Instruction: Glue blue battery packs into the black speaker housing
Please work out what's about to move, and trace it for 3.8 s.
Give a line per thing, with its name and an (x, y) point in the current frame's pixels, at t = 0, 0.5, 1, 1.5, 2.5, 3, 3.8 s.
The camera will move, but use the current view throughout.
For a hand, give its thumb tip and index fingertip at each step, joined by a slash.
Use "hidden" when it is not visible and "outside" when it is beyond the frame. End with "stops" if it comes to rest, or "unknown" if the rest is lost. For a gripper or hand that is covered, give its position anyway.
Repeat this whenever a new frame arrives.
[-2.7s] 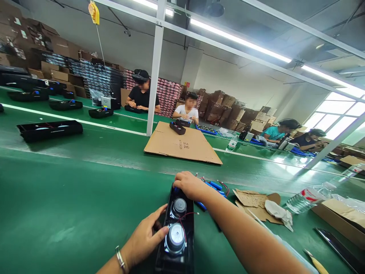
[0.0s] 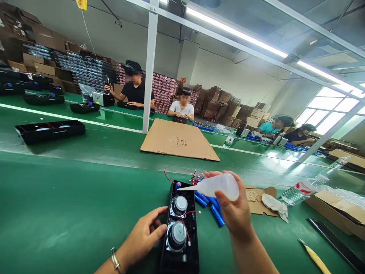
translucent glue squeeze bottle: (218, 186) (190, 180) (178, 177) (177, 177) (178, 181) (185, 180) (277, 201)
left hand: (167, 224)/(167, 210) (167, 224)/(168, 210) (168, 225)/(168, 210) (167, 225)/(168, 210) (169, 225)/(167, 209) (166, 224)/(166, 207) (162, 211)/(161, 207)
right hand: (218, 189)/(226, 175) (190, 187)/(200, 170) (182, 184)/(188, 167) (182, 183)/(186, 167) (183, 186)/(187, 171) (186, 185)/(192, 170) (286, 202)/(288, 197)

